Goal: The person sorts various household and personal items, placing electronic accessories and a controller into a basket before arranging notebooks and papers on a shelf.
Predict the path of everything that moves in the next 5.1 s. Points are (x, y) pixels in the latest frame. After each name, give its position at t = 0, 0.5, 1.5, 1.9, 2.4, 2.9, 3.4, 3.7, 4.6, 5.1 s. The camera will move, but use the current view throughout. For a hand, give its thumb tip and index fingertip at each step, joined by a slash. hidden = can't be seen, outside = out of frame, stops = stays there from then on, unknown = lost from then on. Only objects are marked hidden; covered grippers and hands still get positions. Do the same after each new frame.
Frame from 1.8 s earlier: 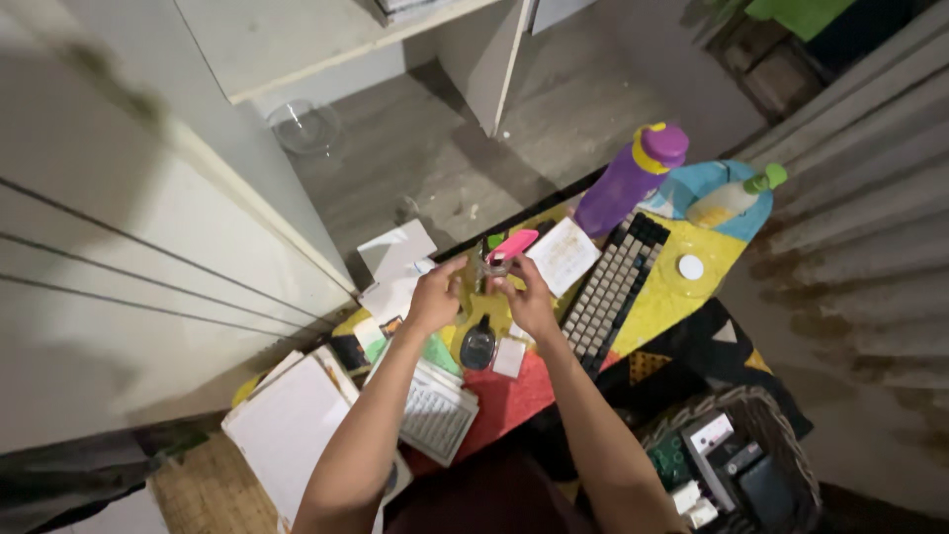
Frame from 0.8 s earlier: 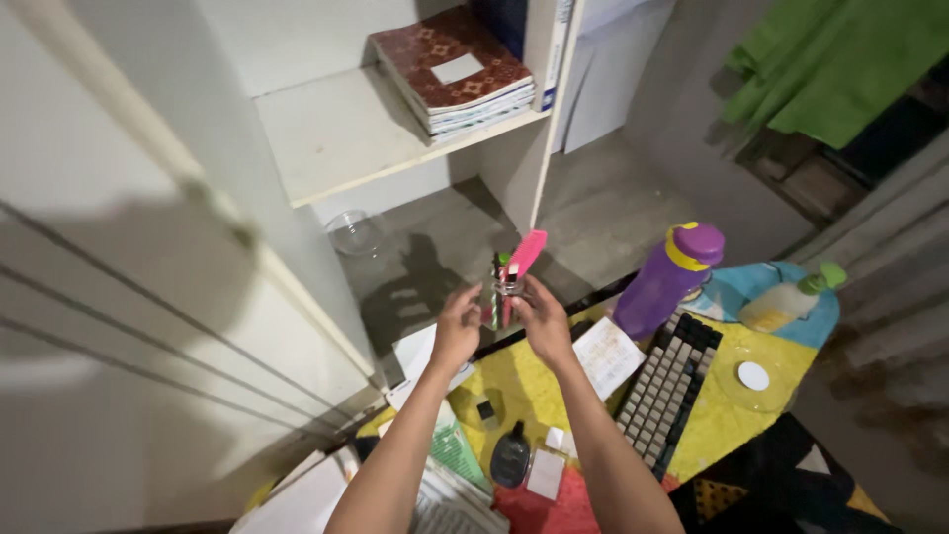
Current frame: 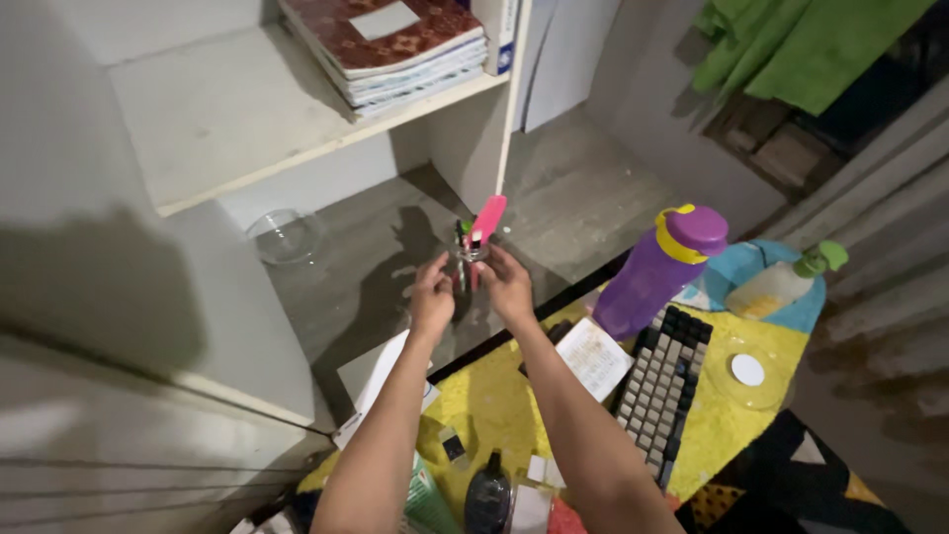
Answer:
glass jar of pens with pink item: (470, 264) (466, 254) (465, 227) (466, 225) (470, 227) (469, 225) stops
left hand: (443, 279)/(445, 255) (445, 271)/(442, 245) (452, 242)/(441, 213) (451, 245)/(442, 213) (450, 249)/(451, 219) (459, 250)/(451, 221) (438, 256)/(436, 234) (431, 283)/(427, 256) (377, 449)/(375, 408) (360, 365)/(329, 337)
right hand: (480, 267)/(487, 246) (473, 257)/(483, 233) (476, 229)/(485, 215) (479, 224)/(484, 214) (486, 223)/(487, 214) (484, 224)/(486, 213) (494, 236)/(503, 223) (498, 265)/(508, 249) (474, 428)/(474, 400) (391, 323)/(386, 303)

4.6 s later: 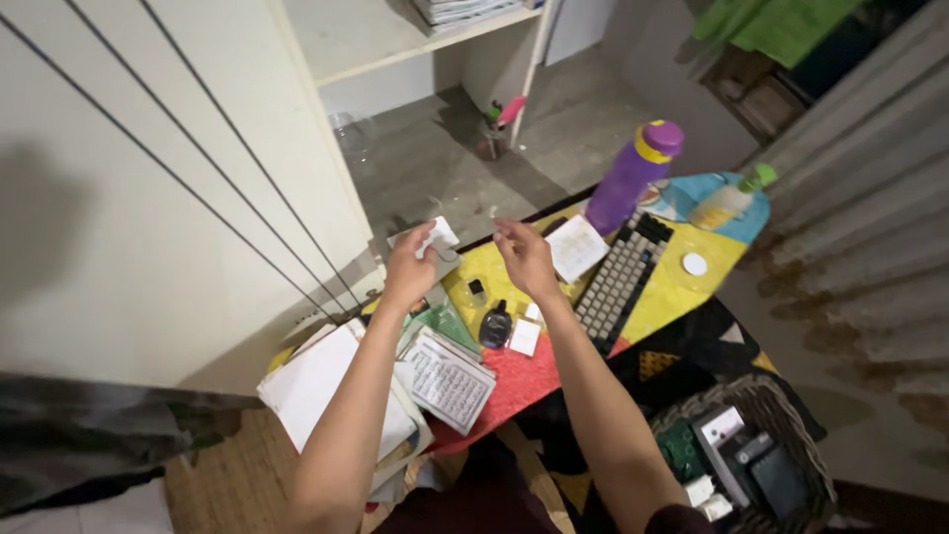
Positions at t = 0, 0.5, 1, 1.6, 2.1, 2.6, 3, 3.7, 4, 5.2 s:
clear round plastic container: (350, 136) (350, 136) (350, 136) (350, 136) (350, 136) (350, 136) (354, 150) (415, 161) (426, 165) (543, 354)
left hand: (430, 248)/(431, 221) (412, 212)/(391, 191) (409, 191)/(380, 164) (385, 183)/(357, 165) (379, 182)/(352, 162) (375, 180)/(355, 155) (369, 168)/(362, 158) (413, 173)/(397, 158) (409, 175)/(393, 161) (521, 366)/(516, 346)
right hand: (498, 236)/(499, 221) (442, 176)/(439, 161) (415, 158)/(411, 145) (391, 159)/(385, 139) (388, 172)/(382, 141) (395, 175)/(376, 146) (395, 172)/(381, 153) (429, 166)/(430, 151) (449, 164)/(457, 141) (573, 367)/(583, 341)

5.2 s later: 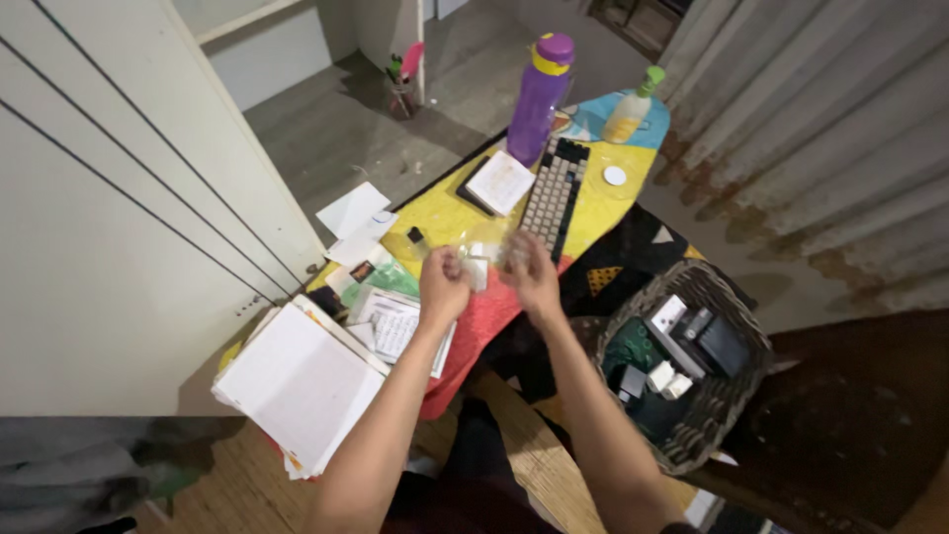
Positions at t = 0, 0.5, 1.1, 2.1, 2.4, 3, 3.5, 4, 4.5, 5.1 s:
clear round plastic container: (485, 260) (497, 305) (486, 282) (478, 265) stops
booklet with Arabic text: (397, 329) (397, 329) (397, 329) (402, 311) (392, 310) (390, 306) (394, 287) (381, 279) stops
left hand: (464, 269)/(456, 251) (481, 322)/(468, 307) (472, 300)/(459, 289) (425, 324)/(411, 313) (424, 331)/(389, 313) (412, 331)/(381, 318) (397, 299)/(361, 296) (372, 283)/(345, 271) (359, 271)/(345, 256) (375, 282)/(338, 275)
right hand: (512, 258)/(518, 232) (526, 302)/(522, 276) (513, 275)/(506, 249) (452, 252)/(446, 233) (408, 278)/(390, 261) (395, 293)/(390, 260) (401, 266)/(391, 251) (394, 261)/(384, 237) (389, 255)/(385, 229) (396, 267)/(389, 241)

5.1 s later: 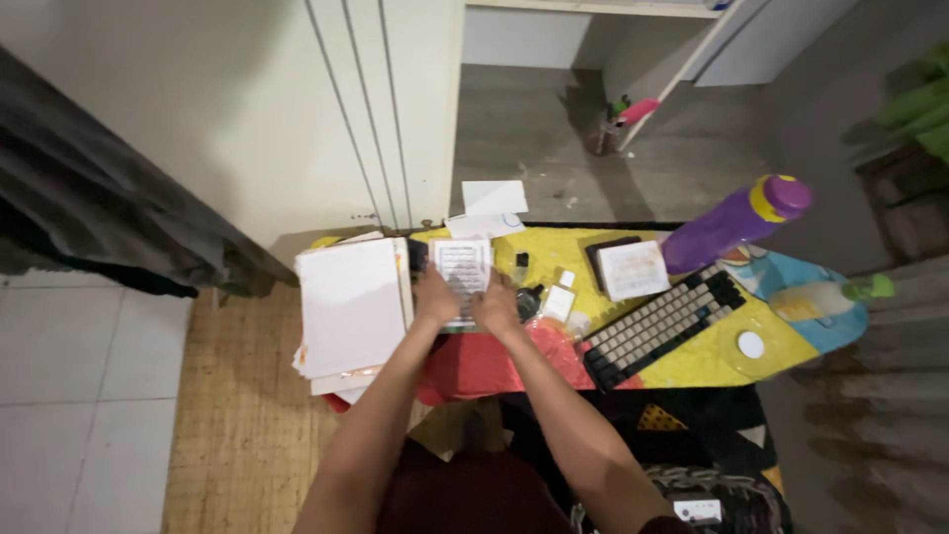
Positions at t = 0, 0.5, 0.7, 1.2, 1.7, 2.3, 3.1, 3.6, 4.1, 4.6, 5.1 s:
booklet with Arabic text: (461, 279) (468, 281) (474, 280) (473, 288) (475, 295) (469, 300) (433, 274) (461, 295) (469, 283) (472, 275) (471, 272)
green and cream book: (461, 328) (471, 232) (478, 233) (455, 257) (450, 258) (464, 248) (444, 237) (447, 244) (460, 235) (470, 229) (470, 228)
white envelope with blue circle: (485, 225) (491, 221) (504, 206) (499, 234) (515, 249) (548, 239) (466, 290) (527, 239) (539, 195) (513, 193) (502, 195)
left hand: (454, 290)/(430, 263) (445, 280)/(437, 260) (453, 276)/(439, 255) (456, 288)/(438, 260) (455, 290)/(439, 263) (454, 289)/(441, 264) (441, 280)/(433, 268) (444, 283)/(429, 272) (452, 275)/(434, 262) (455, 266)/(435, 251) (455, 264)/(433, 250)
right hand: (479, 293)/(490, 267) (485, 290)/(504, 264) (492, 288)/(509, 262) (490, 293)/(501, 263) (526, 268)/(515, 257) (562, 259)/(552, 248) (487, 283)/(494, 268) (544, 250)/(546, 243) (555, 211)/(554, 202) (522, 207)/(518, 201) (512, 201)/(509, 209)

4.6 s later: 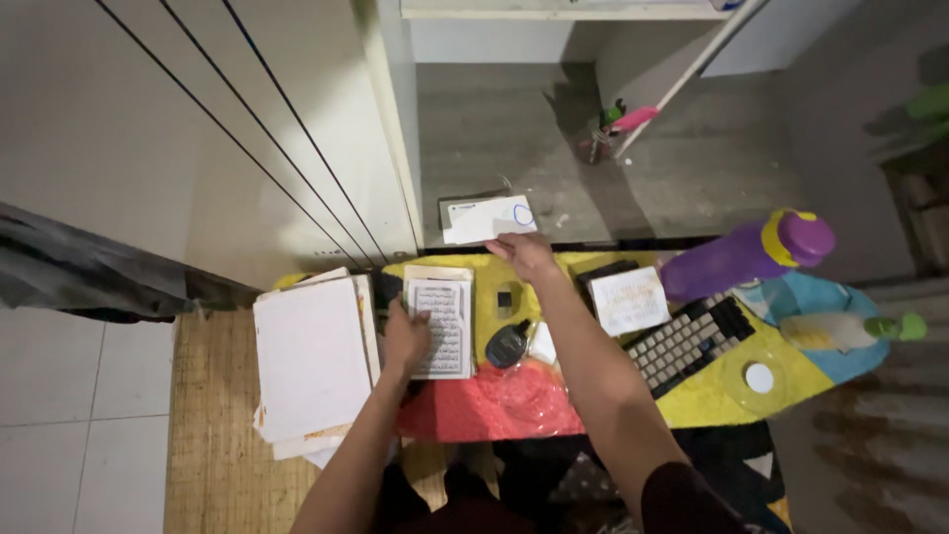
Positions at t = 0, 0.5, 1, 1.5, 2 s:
left hand: (425, 312)/(403, 293) (425, 309)/(402, 291) (426, 313)/(400, 294) (460, 290)/(453, 263) (609, 288)/(622, 270)
right hand: (502, 236)/(499, 226) (491, 229)/(489, 236) (513, 241)/(510, 242) (602, 306)/(598, 300) (642, 329)/(655, 323)

